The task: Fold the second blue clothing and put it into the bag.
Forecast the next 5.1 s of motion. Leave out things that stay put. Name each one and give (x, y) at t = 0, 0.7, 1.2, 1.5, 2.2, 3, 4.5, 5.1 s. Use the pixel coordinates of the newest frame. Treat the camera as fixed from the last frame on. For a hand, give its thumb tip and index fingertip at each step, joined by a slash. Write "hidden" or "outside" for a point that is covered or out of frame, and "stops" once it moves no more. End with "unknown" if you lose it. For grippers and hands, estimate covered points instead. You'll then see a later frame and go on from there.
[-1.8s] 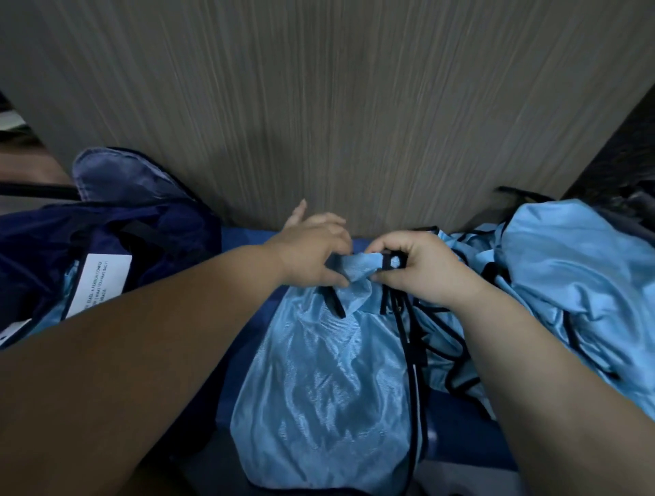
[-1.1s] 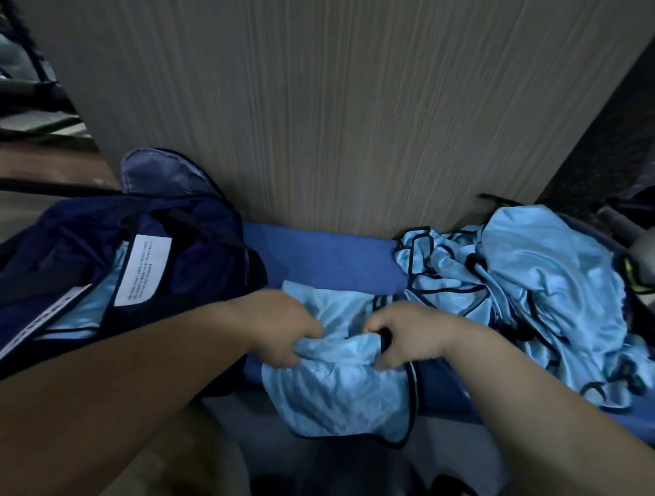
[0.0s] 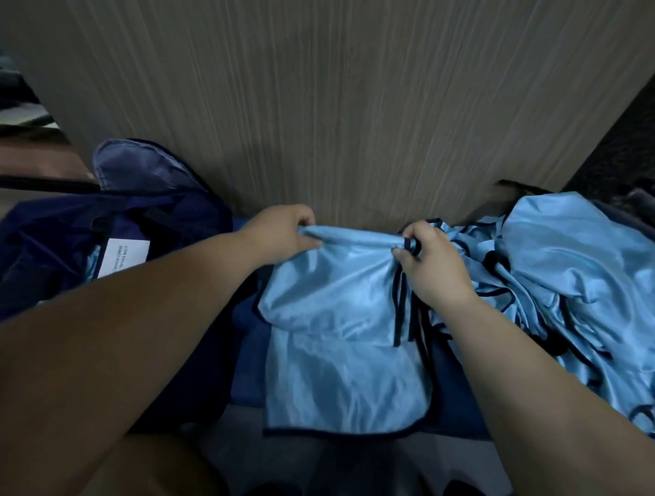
light blue sports bib with black trim: (346, 327) (338, 294) (344, 335) (333, 335) (345, 337) (340, 333) (350, 321) (359, 339)
left hand: (323, 241)/(310, 236) (290, 280)/(291, 259) (357, 338)/(352, 293) (337, 321)/(338, 287) (335, 319)/(322, 283) (358, 289)/(357, 276) (326, 383)/(323, 354) (368, 349)/(366, 298)
right hand: (395, 245)/(403, 241) (383, 276)/(383, 263) (367, 368)/(359, 339) (334, 312)/(332, 282) (336, 360)/(369, 293) (344, 305)/(362, 236) (389, 375)/(387, 353) (398, 299)/(391, 277)

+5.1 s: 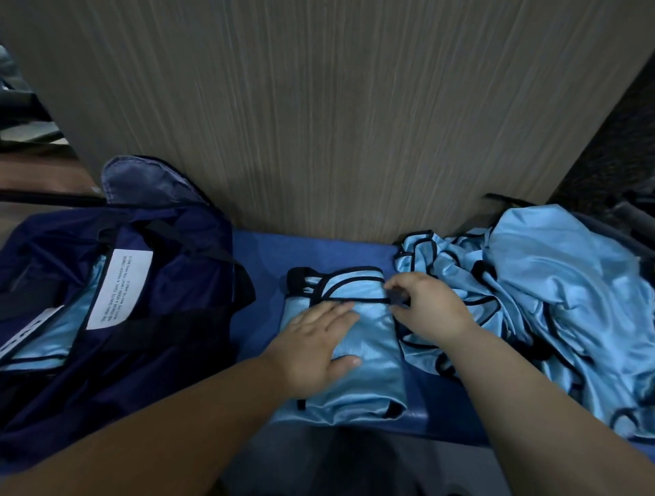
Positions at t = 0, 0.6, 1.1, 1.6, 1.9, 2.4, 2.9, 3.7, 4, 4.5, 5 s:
light blue sports bib with black trim: (353, 346) (347, 347) (347, 346) (348, 346) (341, 346) (340, 350) (348, 332) (345, 337) (333, 344) (326, 348) (305, 313)
navy duffel bag: (113, 305) (113, 305) (113, 305) (113, 305) (113, 305) (113, 305) (113, 305) (113, 305) (113, 305) (113, 305) (117, 318)
left hand: (361, 355)/(359, 306) (359, 354)/(354, 296) (360, 358)/(353, 297) (360, 354)/(346, 299) (325, 346)/(342, 321) (331, 393)/(343, 375) (319, 375)/(333, 340) (320, 308)/(314, 280) (324, 322)/(320, 305) (299, 320)/(313, 297) (103, 276)/(92, 264)
right hand: (390, 307)/(384, 286) (385, 298)/(382, 293) (390, 277)/(387, 289) (391, 300)/(378, 294) (395, 356)/(374, 336) (379, 418)/(362, 370) (383, 342)/(401, 357) (380, 317)/(377, 275) (355, 333)/(331, 287) (328, 339)/(333, 323) (302, 293)/(312, 269)

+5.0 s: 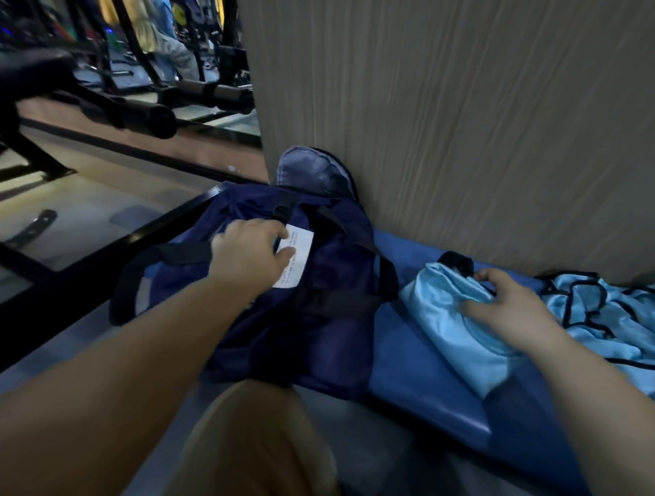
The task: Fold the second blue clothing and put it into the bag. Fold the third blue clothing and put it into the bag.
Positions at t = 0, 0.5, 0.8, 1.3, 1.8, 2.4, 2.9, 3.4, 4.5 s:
light blue sports bib with black trim: (461, 325) (361, 272) (298, 257) (264, 235) (261, 258) (268, 258) (274, 249) stops
navy duffel bag: (271, 281) (270, 285) (273, 290) (270, 285) (267, 280) (270, 278) (269, 275) (267, 275) (454, 292)
left hand: (293, 245)/(284, 233) (251, 269)/(243, 254) (248, 264)/(240, 247) (218, 214)/(212, 226) (256, 245)/(251, 236) (262, 249)/(257, 228) (274, 259)/(262, 224) (296, 272)/(279, 244) (623, 416)/(606, 367)
right hand: (454, 305)/(466, 284) (381, 250)/(381, 246) (317, 232)/(326, 222) (289, 216)/(298, 190) (285, 246)/(292, 237) (298, 257)/(315, 242) (322, 237)/(324, 223) (296, 283)/(309, 249) outside

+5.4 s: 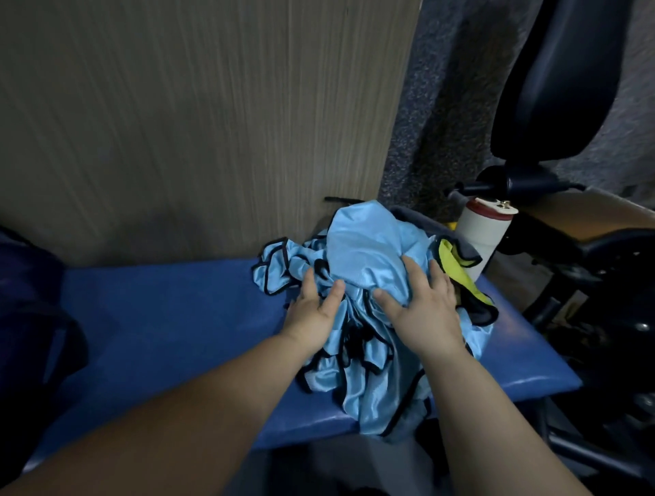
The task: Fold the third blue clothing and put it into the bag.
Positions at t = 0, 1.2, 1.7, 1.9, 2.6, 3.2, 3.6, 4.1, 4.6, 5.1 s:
light blue sports bib with black trim: (370, 266) (353, 251) (310, 287) (302, 308) (234, 349) (214, 345) (211, 348) (200, 356) (209, 346) (186, 364)
left hand: (347, 275)/(310, 265) (325, 246)/(315, 245) (281, 287)/(283, 288) (266, 297)/(252, 283) (268, 328)/(254, 299) (207, 359)/(184, 317) (192, 344)/(184, 310) (247, 331)/(245, 294) (152, 327)/(159, 314) (247, 337)/(229, 288)
right hand: (376, 287)/(406, 254) (363, 259)/(364, 243) (288, 300)/(291, 275) (348, 272)/(377, 237) (290, 339)/(271, 332) (271, 346)/(276, 334) (275, 298)/(292, 288) (266, 352)/(244, 297) (286, 336)/(286, 303) (269, 361)/(256, 311)

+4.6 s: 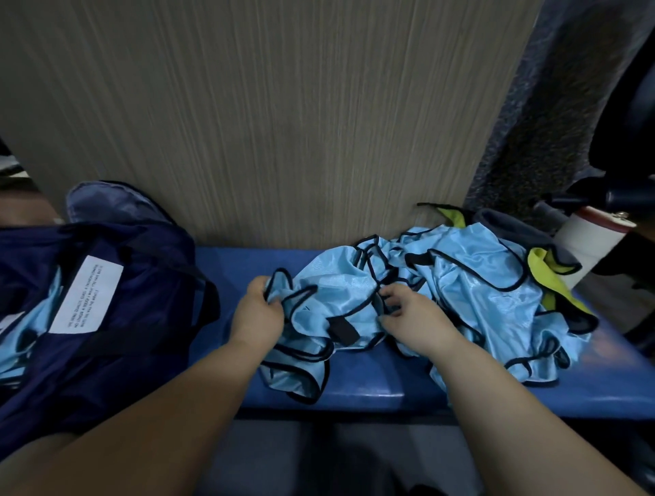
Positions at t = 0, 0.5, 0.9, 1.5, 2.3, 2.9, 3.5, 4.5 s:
light blue sports bib with black trim: (322, 312) (310, 322) (310, 321) (325, 308) (331, 324) (330, 322) (332, 318) (341, 310)
left hand: (274, 294)/(279, 284) (358, 307)/(335, 269) (311, 305)/(309, 305) (224, 270)/(204, 249) (325, 317)/(313, 272) (362, 316)/(350, 326) (398, 307)/(374, 272) (341, 239)/(351, 247)
right hand: (379, 316)/(378, 289) (365, 334)/(353, 292) (348, 317)/(367, 304) (427, 279)/(424, 268) (411, 287)/(404, 291) (398, 286)/(399, 281) (376, 288)/(387, 285) (381, 277)/(377, 273)

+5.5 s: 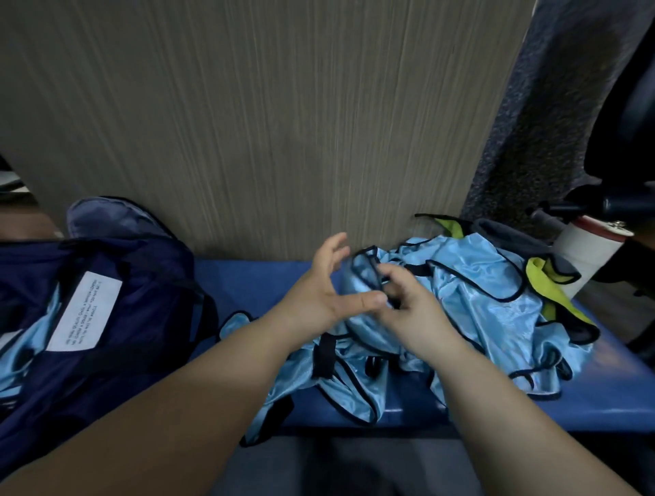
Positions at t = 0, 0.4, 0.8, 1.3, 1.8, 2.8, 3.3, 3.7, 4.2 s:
light blue sports bib with black trim: (333, 353) (320, 338) (304, 345) (312, 353) (328, 341) (324, 352) (324, 348) (345, 349) (348, 371)
left hand: (390, 298)/(350, 235) (310, 248)/(311, 253) (259, 267)/(269, 269) (285, 322)/(301, 287) (282, 298)/(275, 299) (317, 312)/(313, 306) (323, 307)/(320, 309) (340, 288)/(340, 291) (350, 364)/(334, 313)
right hand: (364, 303)/(367, 276) (394, 286)/(397, 264) (349, 363)/(374, 331) (374, 325)/(375, 326) (405, 289)/(406, 288) (359, 348)/(352, 313) (361, 325)/(364, 313) (399, 283)/(401, 279) (388, 316)/(374, 305)

